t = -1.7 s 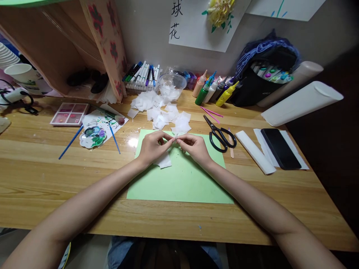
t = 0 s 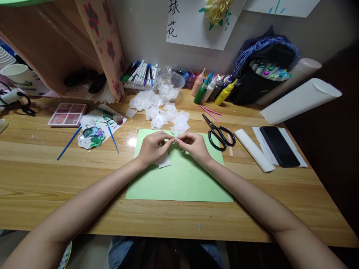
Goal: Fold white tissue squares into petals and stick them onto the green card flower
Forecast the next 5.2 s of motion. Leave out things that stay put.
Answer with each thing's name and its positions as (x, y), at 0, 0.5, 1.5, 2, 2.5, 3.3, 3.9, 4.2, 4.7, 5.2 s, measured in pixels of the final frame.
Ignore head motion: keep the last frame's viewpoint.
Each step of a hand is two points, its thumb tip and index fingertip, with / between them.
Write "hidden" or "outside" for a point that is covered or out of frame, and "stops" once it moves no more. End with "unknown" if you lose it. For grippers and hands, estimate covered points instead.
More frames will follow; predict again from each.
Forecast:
white tissue square: hidden hidden hidden hidden hidden (162, 155) (163, 158) (162, 159) (170, 145) (174, 139)
left hand: (174, 141)/(176, 140) (174, 143)/(176, 141) (166, 132)/(165, 135) (155, 126)/(159, 118) (149, 128)/(154, 124) (152, 130)/(156, 127) (156, 132)/(161, 132) (156, 132)/(161, 133) (162, 133)/(165, 134) (170, 142)/(167, 143)
right hand: (175, 141)/(178, 142) (175, 141)/(179, 144) (178, 139)/(182, 142) (197, 119)/(192, 119) (183, 135)/(172, 132) (167, 157)/(167, 157) (170, 159)/(168, 160) (169, 162)/(167, 160) (174, 149)/(176, 150) (180, 137)/(175, 139)

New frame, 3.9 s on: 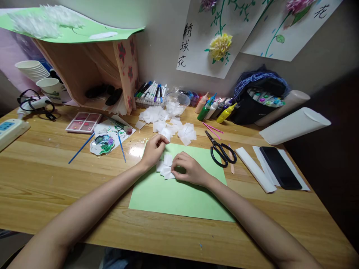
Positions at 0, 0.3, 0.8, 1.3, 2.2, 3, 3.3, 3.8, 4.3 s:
white tissue square: (168, 170) (167, 170) (176, 157) (179, 152) (180, 153) (178, 156) (174, 154) (177, 154) (177, 152)
left hand: (163, 144)/(167, 144) (163, 144)/(168, 145) (169, 145)/(171, 146) (176, 154)/(172, 155) (178, 155)/(175, 157) (176, 156)/(173, 159) (172, 150)/(168, 154) (176, 150)/(175, 155) (177, 153)/(176, 150)
right hand: (174, 170)/(172, 172) (173, 174)/(171, 171) (179, 161)/(181, 162) (185, 150)/(181, 152) (181, 154)/(185, 151) (183, 154)/(182, 155) (191, 144)/(192, 147) (177, 156)/(175, 157) (181, 152)/(180, 161)

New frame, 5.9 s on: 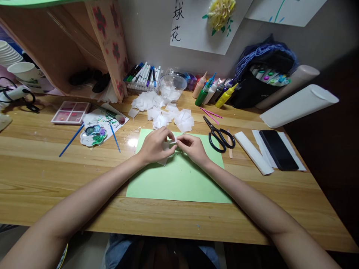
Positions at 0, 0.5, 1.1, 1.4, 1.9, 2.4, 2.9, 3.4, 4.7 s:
white tissue square: (174, 140) (174, 138) (173, 138) (170, 134) (164, 131) (173, 136) (173, 140) (174, 140) (174, 143)
left hand: (174, 145)/(172, 141) (173, 142)/(172, 141) (168, 138)/(167, 137) (163, 131)/(161, 132) (160, 129)/(159, 129) (174, 138)/(172, 139) (175, 140)/(173, 138) (174, 139)/(174, 139) (172, 141)/(168, 143)
right hand: (175, 142)/(174, 143) (176, 141)/(175, 143) (176, 140)/(176, 143) (179, 138)/(178, 141) (188, 129)/(188, 126) (174, 143)/(173, 141) (175, 141)/(172, 142) (175, 141)/(173, 144) (174, 142)/(173, 146)

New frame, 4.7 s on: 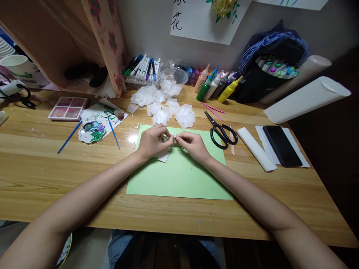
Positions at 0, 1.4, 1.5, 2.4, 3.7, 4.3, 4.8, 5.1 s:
white tissue square: (174, 139) (173, 131) (166, 129) hidden hidden hidden hidden hidden
white tissue square: (165, 145) (165, 145) (165, 145) (166, 146) (176, 136) (175, 133) (176, 136) (175, 137)
left hand: (173, 137)/(169, 139) (164, 126)/(162, 130) (160, 123)/(160, 127) (152, 125)/(150, 117) (176, 138)/(175, 127) (173, 135)/(170, 138) (175, 138)/(176, 136) (174, 137)/(175, 138)
right hand: (175, 138)/(173, 142) (180, 135)/(182, 139) (183, 132)/(185, 136) (171, 146)/(171, 148) (178, 136)/(178, 139) (176, 136)/(179, 140) (177, 134)/(177, 141) (175, 137)/(175, 141)

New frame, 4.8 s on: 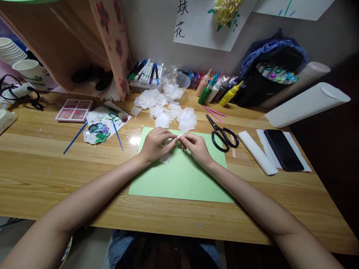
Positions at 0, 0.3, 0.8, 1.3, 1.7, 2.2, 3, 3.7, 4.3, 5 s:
left hand: (178, 140)/(178, 138) (176, 140)/(177, 140) (177, 139)/(174, 143) (177, 139)/(175, 143) (178, 139)/(179, 141) (165, 125)/(164, 131) (176, 138)/(176, 139) (176, 138)/(175, 140) (174, 135)/(173, 138) (173, 132)/(171, 136)

